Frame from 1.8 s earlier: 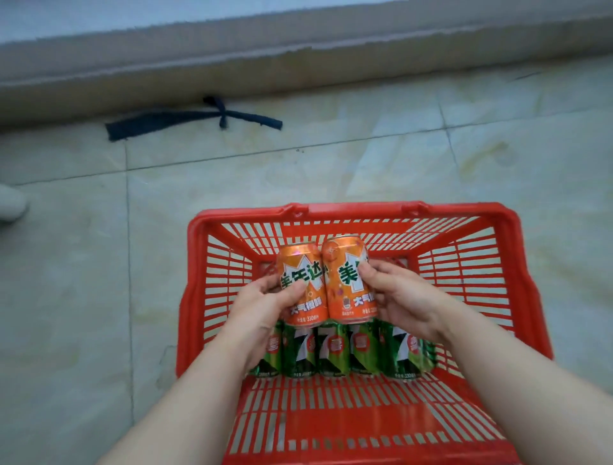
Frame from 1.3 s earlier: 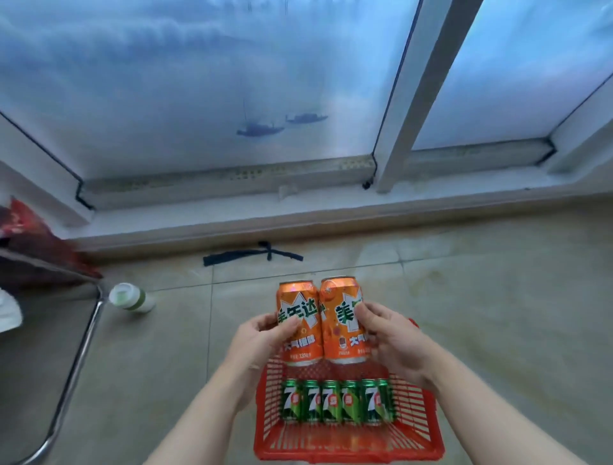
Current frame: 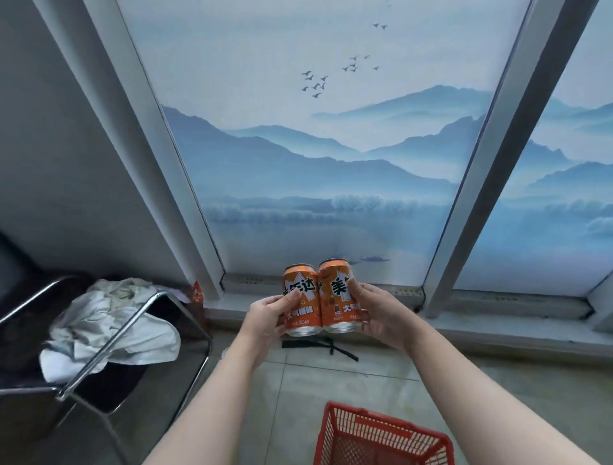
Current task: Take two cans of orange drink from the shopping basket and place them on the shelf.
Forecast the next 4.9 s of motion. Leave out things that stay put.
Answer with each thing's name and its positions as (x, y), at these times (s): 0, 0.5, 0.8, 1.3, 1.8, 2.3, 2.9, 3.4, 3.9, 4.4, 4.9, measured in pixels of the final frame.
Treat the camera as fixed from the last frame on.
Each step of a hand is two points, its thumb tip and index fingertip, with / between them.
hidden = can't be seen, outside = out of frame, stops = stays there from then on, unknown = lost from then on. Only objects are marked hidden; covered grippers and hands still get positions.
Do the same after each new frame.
orange Mirinda can: (303, 300) (222, 332) outside hidden hidden hidden hidden hidden hidden hidden hidden
orange Mirinda can: (340, 296) (263, 310) (171, 422) outside hidden hidden hidden hidden hidden hidden hidden
left hand: (300, 291)/(302, 298) (218, 325)/(220, 330) (108, 456)/(111, 464) unknown
right hand: (347, 280)/(336, 291) (267, 291)/(258, 305) (178, 384)/(166, 403) outside unknown

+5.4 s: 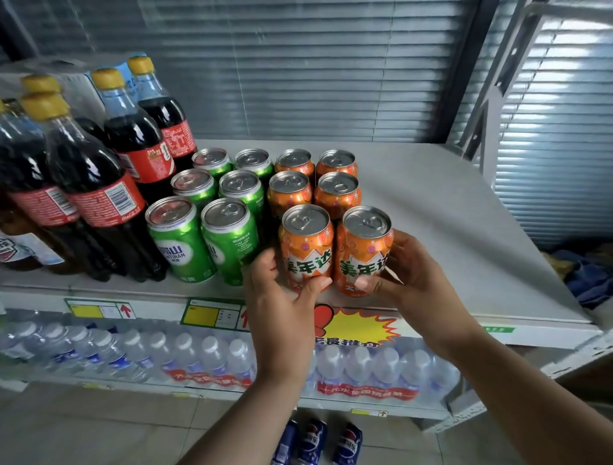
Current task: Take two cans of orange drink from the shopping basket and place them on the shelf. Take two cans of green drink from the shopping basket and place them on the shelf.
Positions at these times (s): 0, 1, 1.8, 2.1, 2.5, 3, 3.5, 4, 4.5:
orange Mirinda can: (307, 248) (286, 246) stops
orange Mirinda can: (363, 251) (336, 246) stops
left hand: (326, 277)/(282, 251) (282, 281)/(259, 265) (283, 277)/(264, 263) (285, 277)/(266, 266) (279, 280)/(262, 269) (296, 250)/(287, 278) unknown
right hand: (357, 286)/(369, 240) (340, 275)/(349, 252) (345, 276)/(353, 255) (344, 275)/(352, 257) (361, 267)/(368, 256) (446, 263)/(416, 303) unknown

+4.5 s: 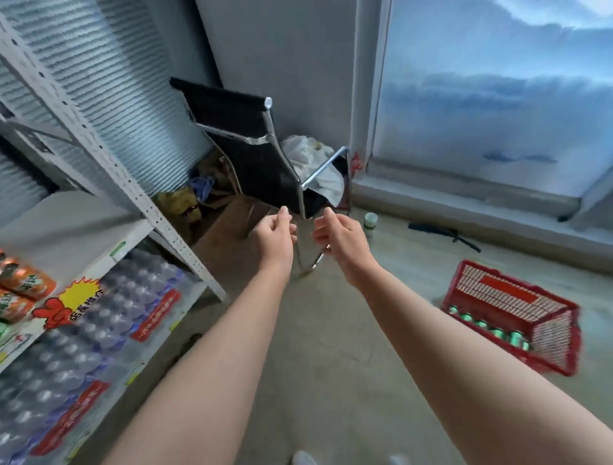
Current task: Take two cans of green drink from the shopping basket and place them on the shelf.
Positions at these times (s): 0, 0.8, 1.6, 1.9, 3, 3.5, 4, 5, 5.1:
green 7UP can: (482, 327) (482, 327) (482, 327) (482, 327) (487, 332) (486, 333) (492, 338) (535, 285) (550, 272)
green 7UP can: (515, 339) (515, 339) (515, 339) (515, 339) (519, 343) (515, 343) (524, 342) (565, 303) (579, 289)
left hand: (283, 209)/(292, 221) (569, 233)/(572, 247) (561, 249)/(561, 258) (541, 267)/(541, 274) (491, 322)/(477, 321) (489, 324)/(477, 323) (501, 341)/(483, 334) (543, 288)/(528, 288) (558, 274)/(541, 276)
right hand: (325, 209)/(312, 229) outside/(612, 259) outside/(612, 278) (594, 290)/(581, 292) (523, 339)/(525, 345) (513, 339)/(520, 345) (524, 337)/(525, 345) (563, 300)/(560, 303) (576, 285)/(572, 291)

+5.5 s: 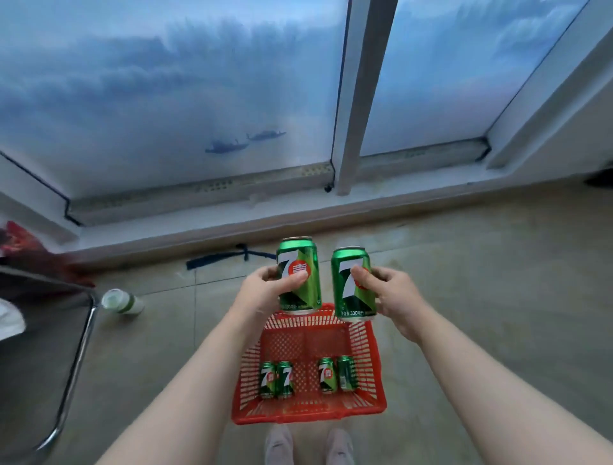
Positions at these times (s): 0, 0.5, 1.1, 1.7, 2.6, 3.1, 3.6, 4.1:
green 7UP can: (299, 275) (241, 152) outside hidden hidden hidden hidden hidden
green 7UP can: (353, 284) (371, 152) outside hidden hidden hidden hidden hidden
left hand: (309, 276)/(296, 272) (267, 132)/(247, 160) outside/(57, 102) unknown
right hand: (351, 272)/(350, 277) (357, 118)/(353, 153) outside/(225, 55) unknown

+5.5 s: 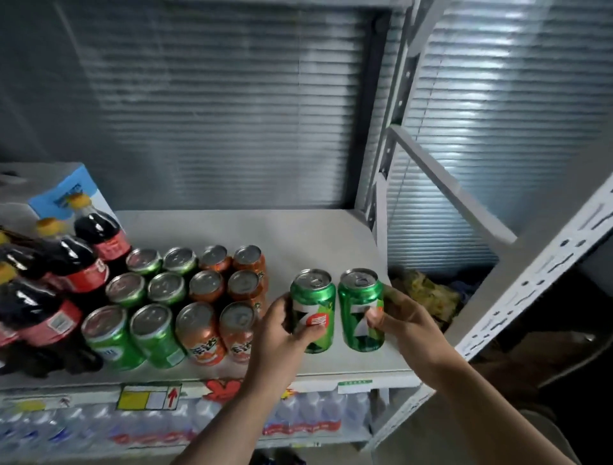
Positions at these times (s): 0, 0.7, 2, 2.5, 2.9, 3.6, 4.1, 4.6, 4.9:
green 7UP can: (313, 311) (306, 318) (294, 267) (291, 267) (284, 268) (282, 268) stops
green 7UP can: (362, 310) (356, 320) (326, 272) (322, 270) (317, 272) stops
left hand: (329, 330)/(313, 299) (316, 338)/(301, 312) (303, 285)/(281, 280) (294, 290)/(272, 286) (294, 286)/(267, 284) (289, 290)/(267, 283) (290, 289)/(266, 284) (300, 296)/(282, 290) (328, 314)/(316, 306)
right hand: (365, 310)/(359, 285) (361, 331)/(353, 303) (324, 288)/(329, 267) (320, 286)/(324, 266) (315, 288)/(321, 268) (312, 290)/(318, 269) (306, 290)/(323, 266) (337, 287)/(336, 293) (371, 318)/(363, 322)

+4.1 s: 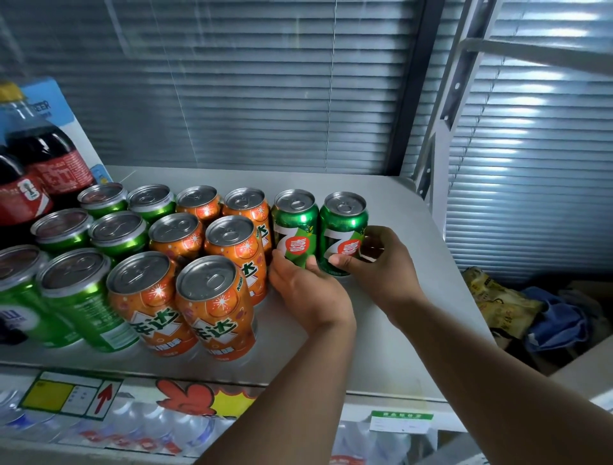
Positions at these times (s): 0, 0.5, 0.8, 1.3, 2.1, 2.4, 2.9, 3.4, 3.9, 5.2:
left hand: (304, 259)/(271, 249) (318, 263)/(292, 257) (366, 270)/(341, 263) unknown
right hand: (327, 260)/(355, 231) (377, 254)/(375, 263) (459, 292)/(437, 301) unknown

